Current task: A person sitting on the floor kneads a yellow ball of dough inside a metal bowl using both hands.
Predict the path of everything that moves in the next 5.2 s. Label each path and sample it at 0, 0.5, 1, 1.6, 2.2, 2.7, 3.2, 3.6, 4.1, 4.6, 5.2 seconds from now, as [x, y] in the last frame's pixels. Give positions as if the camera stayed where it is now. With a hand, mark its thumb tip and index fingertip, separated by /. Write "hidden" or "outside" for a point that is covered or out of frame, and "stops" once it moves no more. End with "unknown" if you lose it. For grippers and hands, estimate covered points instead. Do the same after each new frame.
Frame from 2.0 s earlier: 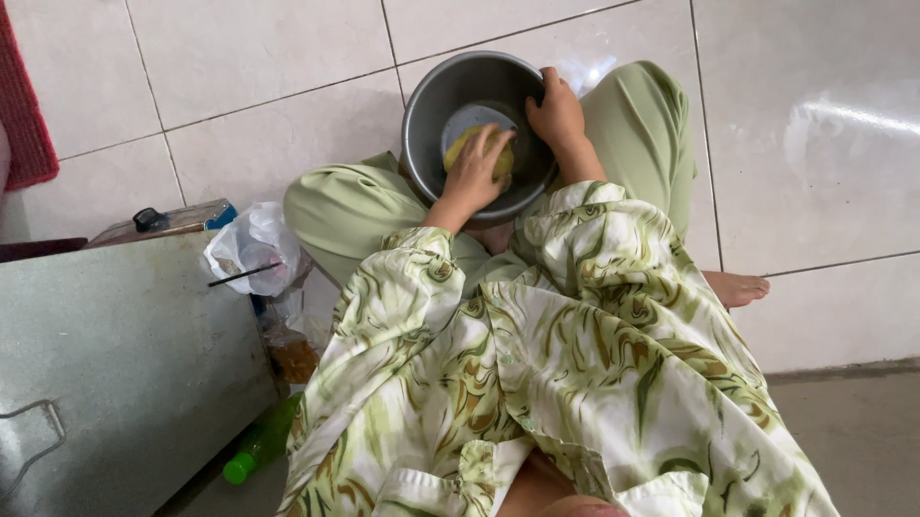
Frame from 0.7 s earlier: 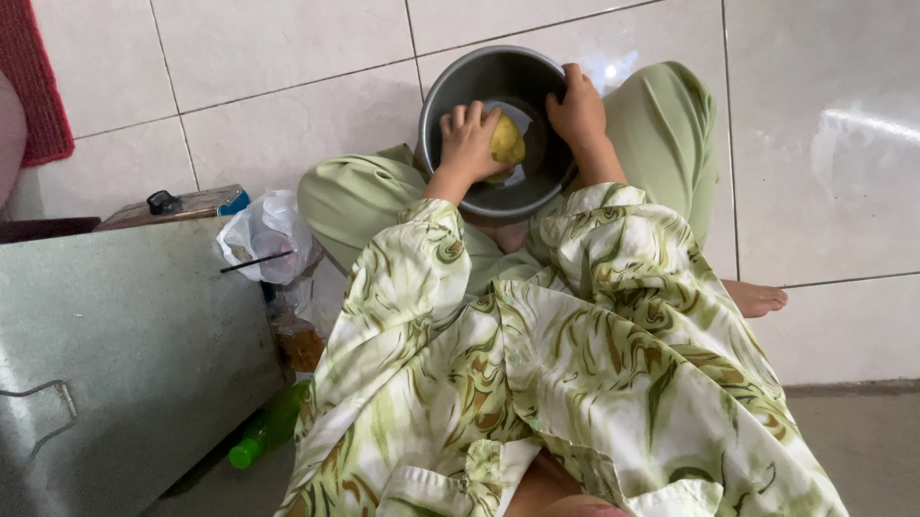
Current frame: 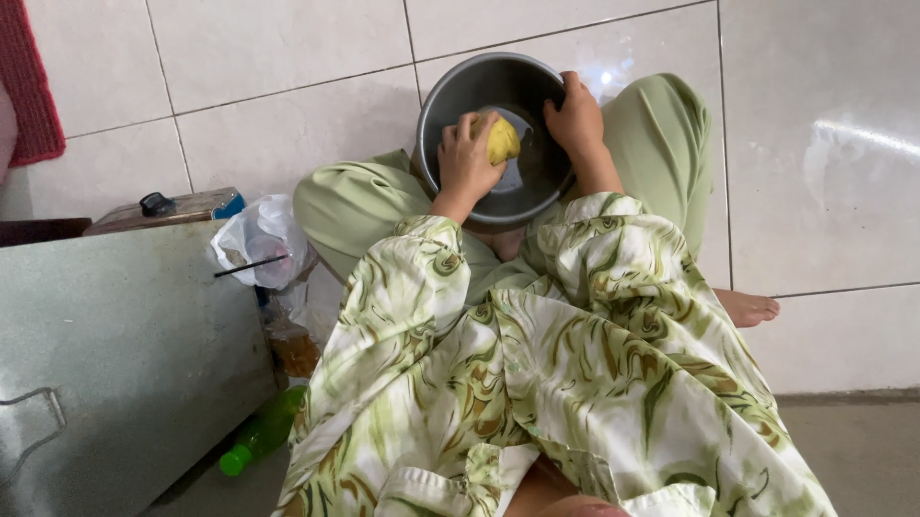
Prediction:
yellow dough ball: [494, 139] [506, 136] [501, 125] [500, 149] [499, 124] [494, 128] [499, 130] [496, 137] [498, 130] [501, 151] [516, 155]
left hand: [497, 163]/[497, 117] [518, 169]/[529, 121] [510, 147]/[509, 102] [520, 176]/[513, 123] [504, 158]/[501, 117] [507, 144]/[504, 110] [513, 131]/[501, 108] [497, 174]/[496, 119] [502, 116]/[496, 98] [506, 183]/[521, 146] [508, 182]/[524, 129]
right hand: [551, 104]/[562, 78] [551, 103]/[561, 79] [548, 101]/[559, 75] [550, 102]/[560, 77] [555, 100]/[566, 71] [558, 101]/[568, 80] [558, 102]/[568, 72] [556, 104]/[566, 85] [554, 104]/[566, 95] [554, 103]/[565, 94] [552, 106]/[564, 106]

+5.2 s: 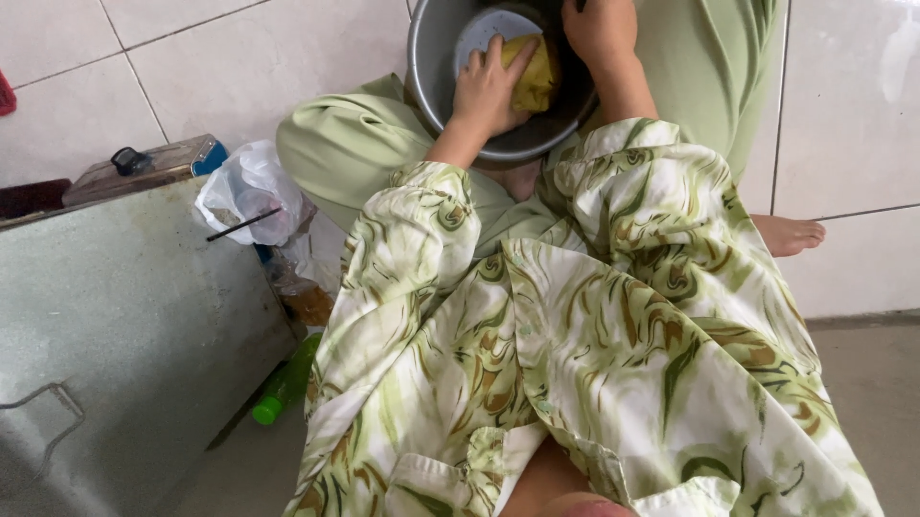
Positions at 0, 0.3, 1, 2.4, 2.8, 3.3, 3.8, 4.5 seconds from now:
yellow dough ball: [526, 73] [531, 62] [464, 71] [497, 48] [493, 66] [496, 51] [518, 42] [514, 53]
left hand: [518, 108]/[535, 39] [526, 98]/[534, 27] [515, 62]/[519, 22] [521, 65]/[528, 2] [496, 96]/[492, 27] [525, 59]/[508, 32] [506, 83]/[514, 41] [519, 92]/[514, 14]
right hand: [571, 2]/[586, 0] outside [572, 5]/outside [571, 6]/outside outside [575, 2]/outside outside outside

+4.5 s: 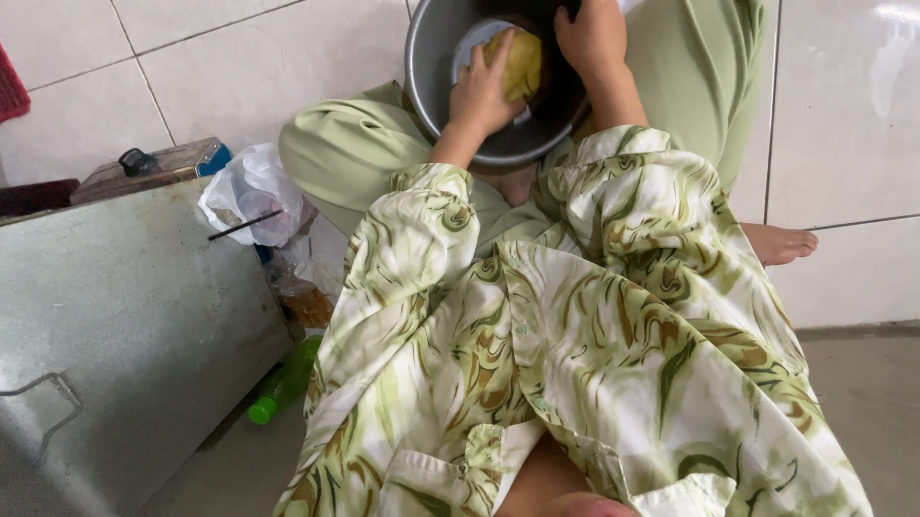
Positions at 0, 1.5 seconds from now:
left hand: [516, 103]/[512, 29] [487, 48]/[488, 34]

